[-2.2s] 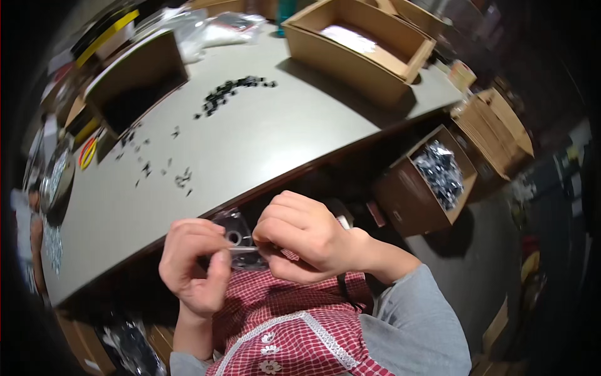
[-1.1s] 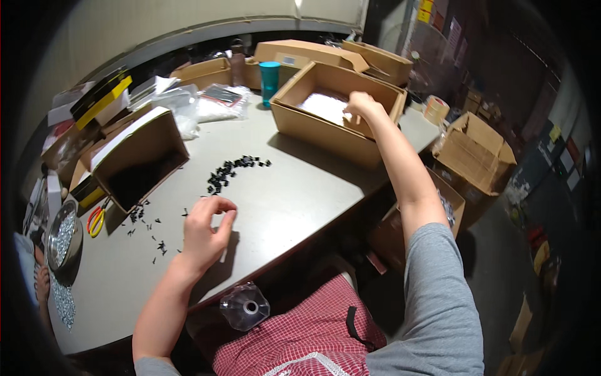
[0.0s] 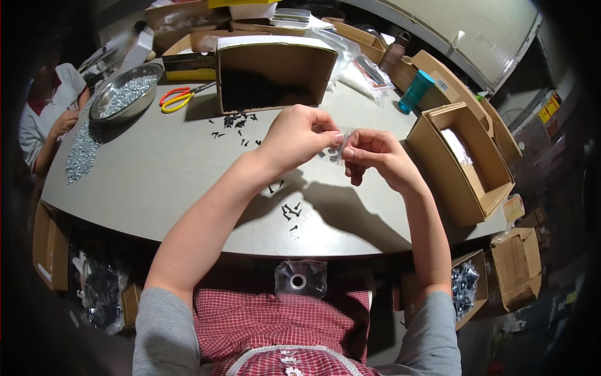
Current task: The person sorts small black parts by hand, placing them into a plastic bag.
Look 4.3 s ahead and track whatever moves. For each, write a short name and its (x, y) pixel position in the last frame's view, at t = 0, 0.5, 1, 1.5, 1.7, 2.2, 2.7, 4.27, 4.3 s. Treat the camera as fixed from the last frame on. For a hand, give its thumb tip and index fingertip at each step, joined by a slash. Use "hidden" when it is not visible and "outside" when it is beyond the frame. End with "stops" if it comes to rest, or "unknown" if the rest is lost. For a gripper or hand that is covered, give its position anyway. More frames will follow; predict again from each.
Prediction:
small clear zip bag: (338, 147) (342, 159) (343, 163) (344, 168) (347, 167) (345, 152) (347, 163) (280, 259) (274, 268)
left hand: (339, 139)/(336, 138) (342, 151)/(331, 152) (352, 147)/(345, 156) (352, 152)/(344, 161) (353, 150)/(348, 156) (346, 141)/(339, 146) (345, 153)/(337, 156) (268, 261)/(270, 235) (270, 264)/(274, 251)
right hand: (345, 149)/(347, 156) (341, 161)/(346, 166) (356, 150)/(359, 165) (347, 162)/(353, 172) (355, 155)/(358, 167) (342, 156)/(348, 150) (350, 156)/(348, 159) (309, 290)/(282, 273) (302, 299)/(273, 284)

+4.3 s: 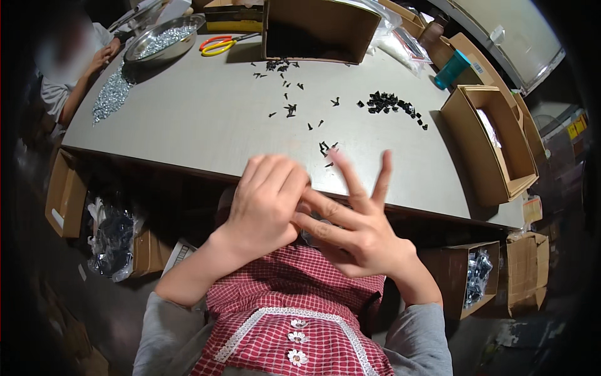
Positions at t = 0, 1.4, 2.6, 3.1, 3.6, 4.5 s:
bunch of black screws: (328, 149) (322, 149) (327, 194) hidden hidden hidden
left hand: (298, 200)/(305, 183) (342, 237)/(336, 213) (343, 236)/(342, 214) (345, 233)/(333, 235) (342, 238)/(339, 224) (343, 233)/(334, 234)
right hand: (326, 241)/(299, 218) (357, 178)/(334, 158) (356, 186)/(329, 179) (339, 109)/(330, 106) (341, 164)/(320, 157) (393, 144)/(376, 122)

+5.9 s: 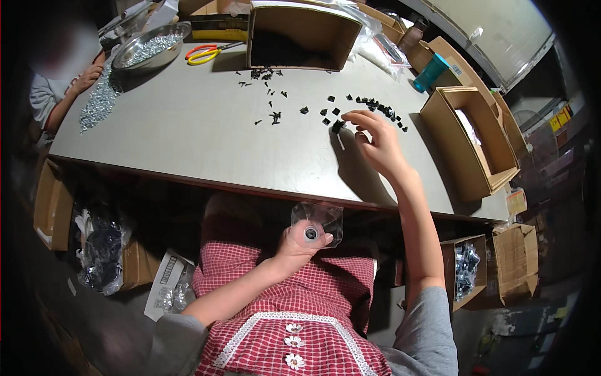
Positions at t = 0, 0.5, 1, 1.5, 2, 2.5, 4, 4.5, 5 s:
small clear zip bag: hidden hidden hidden hidden hidden hidden (279, 270) (309, 259) (353, 221)
left hand: (330, 237)/(320, 234) (330, 236)/(320, 237) (336, 237)/(329, 225) (328, 236)/(318, 233) (331, 236)/(323, 220) (326, 228)/(323, 214) (311, 295)/(299, 269) (342, 294)/(337, 250) (346, 233)/(352, 204)
right hand: (362, 135)/(345, 118) (354, 137)/(332, 115) (351, 207)/(329, 201) (341, 113)/(319, 99) (350, 187)/(320, 184) (335, 256)/(310, 225) (309, 294)/(289, 271) (323, 295)/(310, 261) (365, 228)/(372, 218)

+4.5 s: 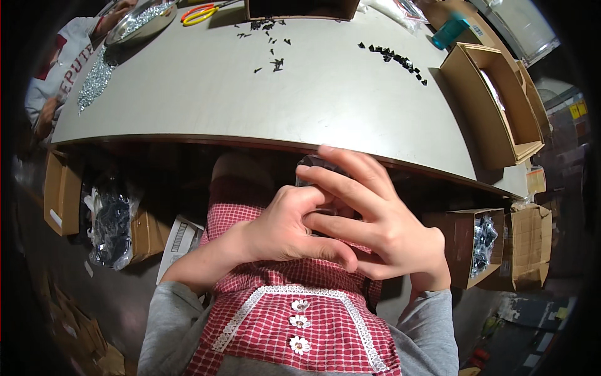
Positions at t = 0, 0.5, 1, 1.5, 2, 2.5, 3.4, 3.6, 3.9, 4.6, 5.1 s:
small clear zip bag: (315, 221) (367, 176) (357, 187) (355, 208) (409, 172) hidden hidden hidden hidden hidden hidden
small clear zip bag: hidden hidden hidden hidden hidden hidden (502, 90) (497, 85) (391, 65) (361, 42) (370, 49)
left hand: (351, 264)/(348, 211) (359, 191)/(366, 156) (351, 179)/(351, 173) (342, 192)/(349, 187) (338, 126)/(337, 125) (390, 107)/(389, 99) (373, 111)/(376, 110) (373, 100)/(376, 95) (401, 78)/(397, 53) (348, 24)/(342, 19) (372, 40)/(364, 53)
right hand: (329, 265)/(316, 223) (381, 185)/(389, 174) (370, 189)/(376, 170) (367, 208)/(372, 195) (433, 174)/(436, 168) (507, 244)/(504, 239) (506, 105)/(504, 104) (498, 95)/(495, 93) (406, 83)/(404, 77) (372, 46)/(378, 57) (373, 44)/(378, 57)

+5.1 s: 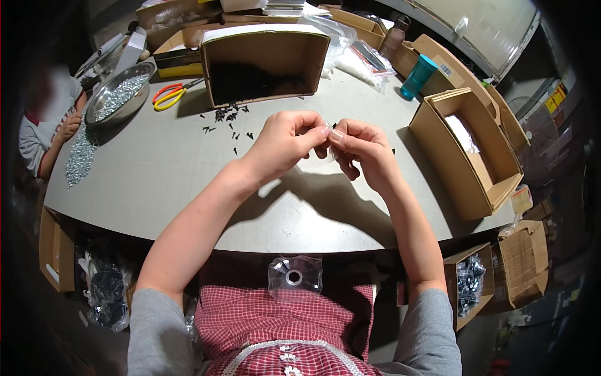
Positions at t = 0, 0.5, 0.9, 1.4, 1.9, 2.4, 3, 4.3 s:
small clear zip bag: (328, 143) (319, 142) (341, 119) (257, 169) (175, 245) hidden hidden hidden
left hand: (329, 132)/(322, 147) (315, 130)/(309, 145) (320, 101)/(322, 119) (235, 195)/(227, 145) (186, 235)/(175, 237) (270, 286)/(262, 286) (313, 275)/(313, 266) (319, 281)/(312, 265)
right hand: (330, 137)/(337, 150) (342, 153)/(329, 145) (344, 135)/(342, 127) (297, 217)/(272, 185) (200, 209)/(195, 161) (242, 175)/(256, 131) (304, 268)/(304, 206) (327, 229)/(310, 223)

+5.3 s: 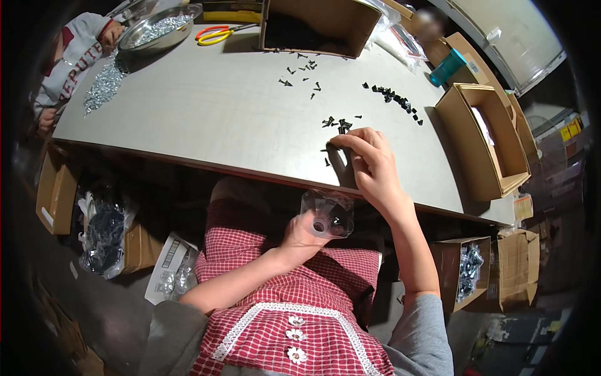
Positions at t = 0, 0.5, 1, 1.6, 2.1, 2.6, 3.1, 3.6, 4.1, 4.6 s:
left hand: (339, 229)/(333, 214) (341, 229)/(335, 213) (336, 231)/(327, 220) (335, 230)/(328, 217) (339, 230)/(335, 212) (335, 228)/(325, 227) (336, 229)/(324, 229) (337, 231)/(335, 220) (336, 231)/(327, 230) (335, 230)/(324, 227)
right hand: (363, 164)/(338, 140) (364, 184)/(342, 177) (369, 157)/(351, 137) (370, 158)/(344, 137) (361, 196)/(342, 192) (419, 130)/(407, 108) (405, 158)/(391, 132) (374, 197)/(349, 189) (414, 137)/(399, 111) (400, 137)/(386, 108)

